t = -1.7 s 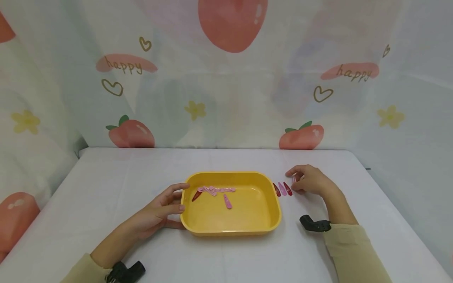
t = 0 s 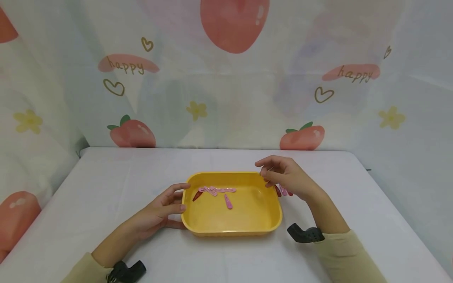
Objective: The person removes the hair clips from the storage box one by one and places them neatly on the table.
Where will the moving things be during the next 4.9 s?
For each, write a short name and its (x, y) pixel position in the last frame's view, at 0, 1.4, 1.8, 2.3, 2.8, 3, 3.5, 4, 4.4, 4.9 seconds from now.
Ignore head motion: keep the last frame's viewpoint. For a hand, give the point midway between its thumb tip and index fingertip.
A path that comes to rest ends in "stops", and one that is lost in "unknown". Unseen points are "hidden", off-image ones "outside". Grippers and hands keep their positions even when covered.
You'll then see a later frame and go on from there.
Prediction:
bright pink hair clip: (228, 202) (229, 203) (231, 205) (233, 208) (231, 200) (230, 197) (239, 187) (258, 171) (276, 161) (285, 161)
right hand: (267, 170) (234, 202) (236, 204) (238, 207) (237, 203) (237, 194) (243, 183) (260, 170) (279, 158) (288, 160)

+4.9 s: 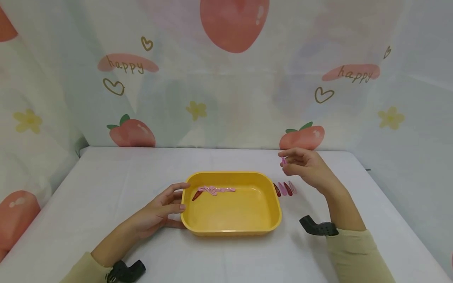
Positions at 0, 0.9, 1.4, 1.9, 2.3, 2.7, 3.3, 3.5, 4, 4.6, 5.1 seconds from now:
bright pink hair clip: (285, 161) (296, 174) (297, 183) (297, 187) stops
pink hair clip: (229, 189) (229, 189) (229, 189) (229, 189) (229, 189) (229, 189) (229, 189) (229, 189) (229, 190) (230, 202) (231, 202)
right hand: (288, 160) (299, 168) (299, 176) (299, 180) (299, 178) (287, 167) (253, 178) (243, 183) (236, 192) (237, 198) (234, 203)

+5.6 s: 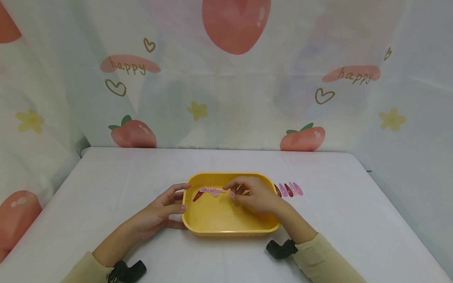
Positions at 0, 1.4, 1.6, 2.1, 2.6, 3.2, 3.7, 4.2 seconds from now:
pink hair clip: (232, 193) (280, 163) (285, 161) (294, 165) (300, 176) (302, 186) stops
right hand: (237, 194) (284, 162) (288, 160) (298, 162) (303, 171) (304, 181) (301, 174) (273, 168)

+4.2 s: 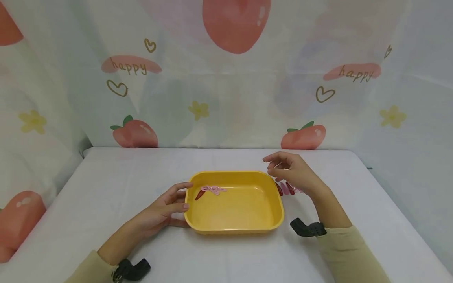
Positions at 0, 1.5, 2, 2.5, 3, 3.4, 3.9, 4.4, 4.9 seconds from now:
light pink hair clip: (221, 189) hidden hidden (234, 195) (236, 197) (238, 187) (240, 184) (255, 173) (281, 160)
pink hair clip: (215, 191) hidden hidden (228, 192) (230, 193) stops
light pink hair clip: (207, 189) hidden hidden (227, 199) stops
right hand: (274, 167) (215, 198) (236, 199) (241, 194) (241, 195) (243, 184) (246, 180) (259, 168) (285, 156)

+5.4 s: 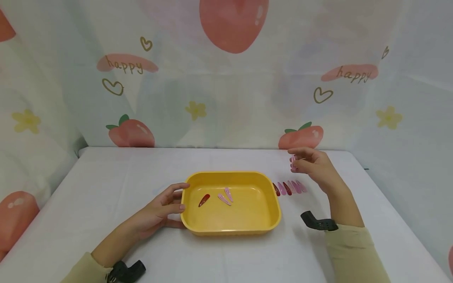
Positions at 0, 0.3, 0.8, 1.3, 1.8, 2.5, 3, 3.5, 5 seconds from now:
light pink hair clip: (294, 161) (305, 164) (309, 176) (306, 183) stops
pink hair clip: (228, 194) (228, 194) (228, 194) (228, 194) (228, 194) (228, 194) (228, 194) (229, 196) (236, 183)
right hand: (298, 156) (310, 157) (312, 171) (309, 177) (303, 167) (261, 171) (238, 187) (237, 198) (241, 180)

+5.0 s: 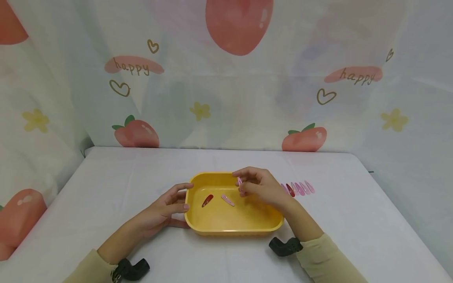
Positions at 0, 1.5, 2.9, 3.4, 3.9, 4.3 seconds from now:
pink hair clip: (240, 183) (303, 156) (315, 183) (314, 185) (315, 186) hidden
right hand: (245, 180) (307, 152) (318, 174) (316, 178) (312, 167) (286, 165)

